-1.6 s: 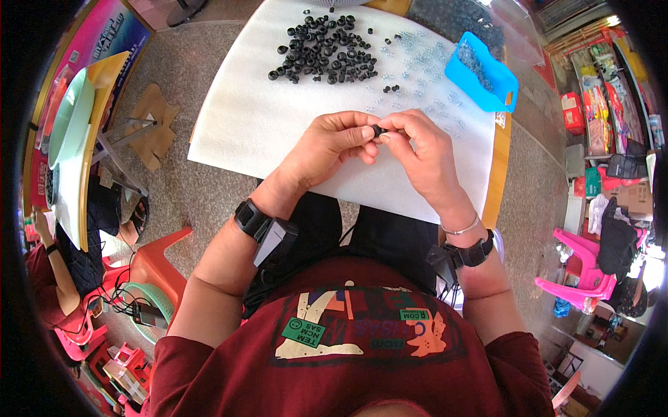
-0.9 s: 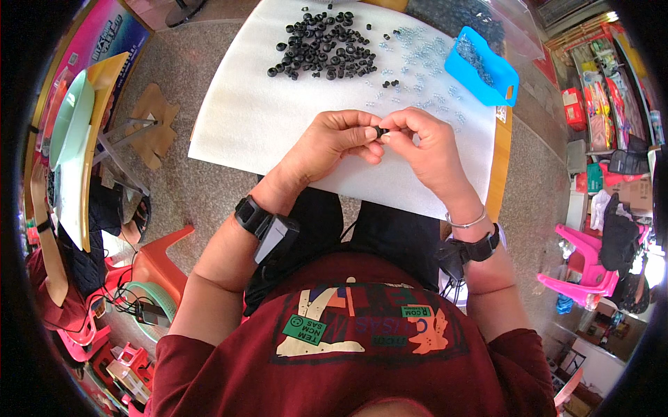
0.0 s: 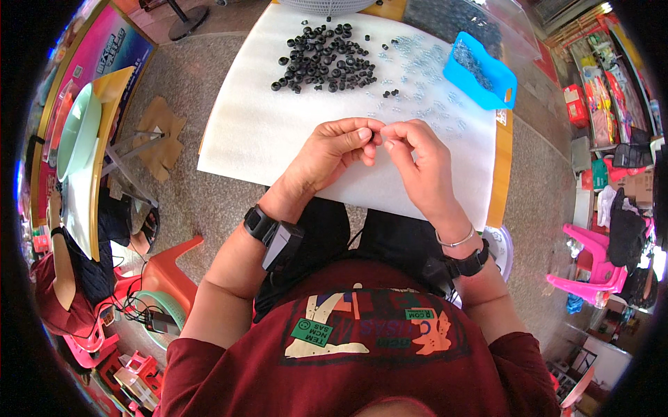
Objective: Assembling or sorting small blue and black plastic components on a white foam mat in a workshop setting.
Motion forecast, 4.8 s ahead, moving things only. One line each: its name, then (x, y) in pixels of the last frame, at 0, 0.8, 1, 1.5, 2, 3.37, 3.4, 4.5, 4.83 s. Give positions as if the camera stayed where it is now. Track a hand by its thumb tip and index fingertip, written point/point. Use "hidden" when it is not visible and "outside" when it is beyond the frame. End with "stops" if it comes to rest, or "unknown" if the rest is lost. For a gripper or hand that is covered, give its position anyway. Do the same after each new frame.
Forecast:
black plastic cap: hidden hidden hidden (337, 87) (344, 84) (358, 121) (359, 122) (370, 126) (373, 132)
left hand: (365, 130)/(381, 127) (365, 129)/(377, 113) (364, 128)/(381, 118) (366, 129)/(380, 123) (355, 118)/(370, 112) (348, 121)/(360, 112) (349, 121)/(361, 112) (364, 127)/(374, 120) (367, 131)/(378, 124)
right hand: (394, 142)/(388, 134) (420, 79)/(424, 68) outside (341, 90)/(340, 82) (350, 88)/(347, 80) (383, 114)/(382, 112) (385, 112)/(383, 110) (376, 124)/(380, 122) (381, 124)/(381, 122)

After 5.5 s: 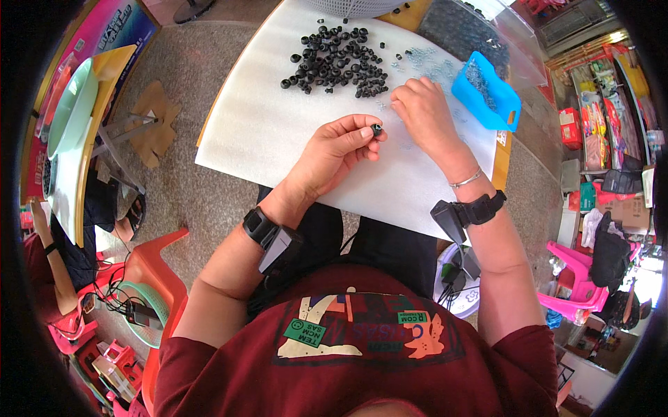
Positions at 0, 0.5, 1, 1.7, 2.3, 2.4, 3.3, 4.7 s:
right hand: (396, 105)/(399, 103) (397, 117)/(392, 119) (388, 134)/(388, 134) (391, 139)/(389, 128) (391, 145)/(392, 133) (391, 145)/(392, 134) (387, 144)/(392, 138) (372, 79)/(367, 75)

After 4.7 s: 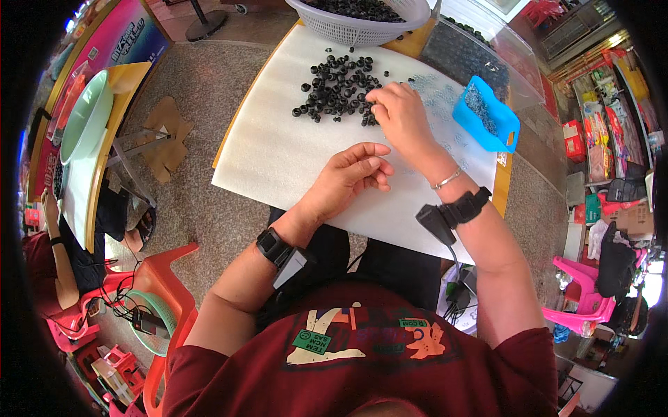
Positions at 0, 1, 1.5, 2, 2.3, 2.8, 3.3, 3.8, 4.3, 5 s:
black plastic cap: hidden (375, 152) (373, 152) (382, 160) (384, 164) (388, 172) (383, 161) (381, 157) (384, 165) hidden
small black plastic insert: (407, 132) (407, 132) (407, 132) (407, 132) (407, 132) (407, 132) (404, 139) (400, 147) (391, 165) hidden
tiny translucent blue part: hidden hidden (413, 171) (402, 165) (389, 165) hidden hidden hidden hidden hidden
left hand: (374, 158)/(388, 151) (367, 151)/(377, 146) (366, 151)/(377, 146) (374, 160)/(385, 154) (378, 165)/(389, 157) (385, 175)/(394, 169) (375, 160)/(388, 155) (374, 157)/(384, 151) (377, 162)/(389, 157) (381, 163)/(393, 163)
right hand: (377, 107)/(372, 103) (397, 162)/(398, 154) (417, 176)/(417, 170) (407, 171)/(407, 164) (394, 168)/(394, 162) (394, 173)/(396, 169) (407, 130)/(411, 129) (410, 146)/(402, 143) (398, 166)/(393, 158) (390, 173)/(394, 170)

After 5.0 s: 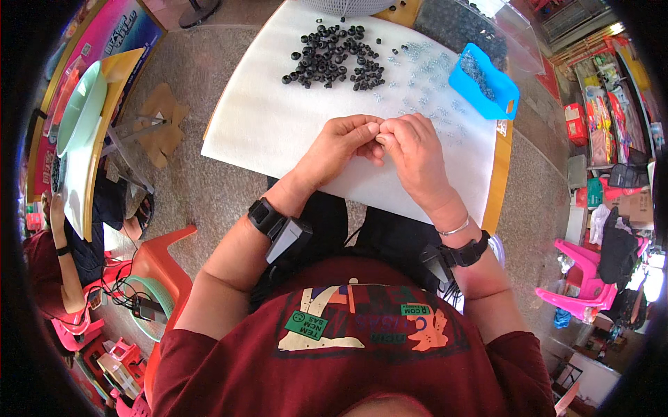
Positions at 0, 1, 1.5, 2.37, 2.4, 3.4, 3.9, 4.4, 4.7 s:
black plastic cap: hidden hidden hidden (347, 79) (347, 83) (350, 117) (343, 110) (336, 104) (314, 95)
left hand: (374, 127)/(388, 128) (374, 128)/(381, 112) (362, 119)/(379, 116) (328, 99)/(337, 96) (329, 97)/(339, 94) (341, 111)/(358, 108) (341, 107)/(357, 104) (324, 103)/(338, 98) (304, 96)/(317, 87)
right hand: (383, 136)/(388, 133) (393, 133)/(392, 122) (482, 11)/(485, 4) (352, 84)/(356, 80) (354, 86)/(357, 82) (399, 115)/(398, 112) (357, 105)/(354, 101) (376, 105)/(378, 100) (347, 109)/(343, 102)

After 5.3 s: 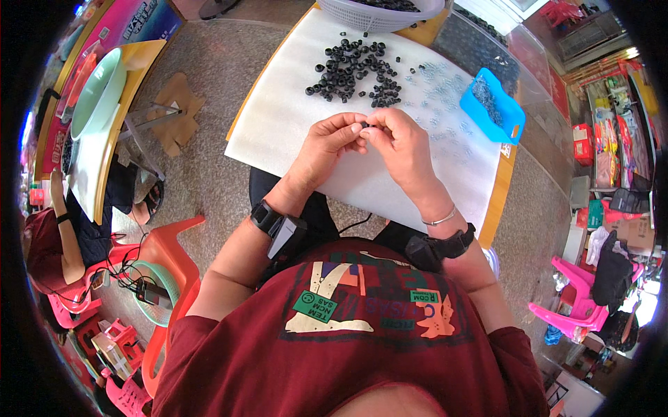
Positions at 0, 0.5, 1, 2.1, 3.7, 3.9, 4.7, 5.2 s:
black plastic cap: hidden hidden hidden hidden (364, 96) (365, 114) (367, 129) hidden
left hand: (356, 124)/(367, 119) (363, 129)/(376, 130) (373, 137)/(383, 138) (375, 136)/(386, 127) (356, 126)/(370, 119) (355, 118)/(366, 114) (359, 125)/(366, 120) (359, 128)/(367, 123)
right hand: (369, 130)/(370, 122) (381, 138)/(374, 128) (383, 147)/(381, 140) (382, 145)/(379, 132) (367, 102)/(361, 87) (373, 123)/(367, 107) (374, 135)/(373, 131) (373, 138)/(380, 134)

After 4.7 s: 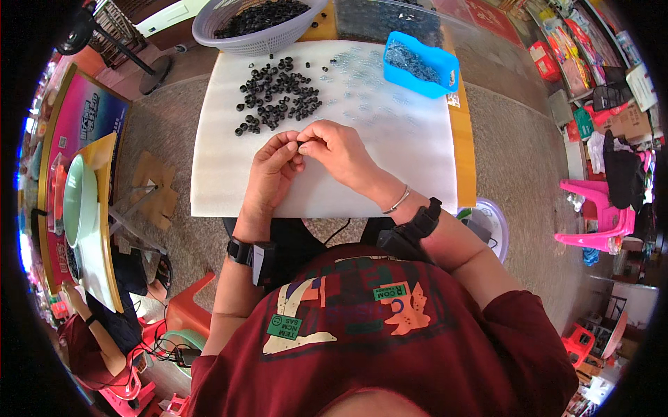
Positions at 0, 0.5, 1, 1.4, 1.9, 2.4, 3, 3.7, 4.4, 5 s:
small black plastic insert: hidden hidden hidden hidden (311, 153) (309, 156) hidden hidden (307, 129) (301, 142)
left hand: (292, 143)/(298, 135) (294, 145)/(301, 137) (294, 148)/(304, 143) (309, 154)/(317, 153) (284, 140)/(294, 134) (291, 144)/(301, 139) (294, 144)/(305, 136) (284, 139)/(295, 133) (286, 140)/(297, 131) (296, 144)/(307, 136)
right hand: (306, 146)/(305, 143) (308, 150)/(311, 144) (306, 158)/(309, 151) (322, 160)/(326, 158) (316, 155)/(317, 151) (364, 128)/(362, 124) (344, 130)/(344, 126) (323, 131)/(321, 126) (314, 135)/(312, 131) (312, 141)/(304, 134)

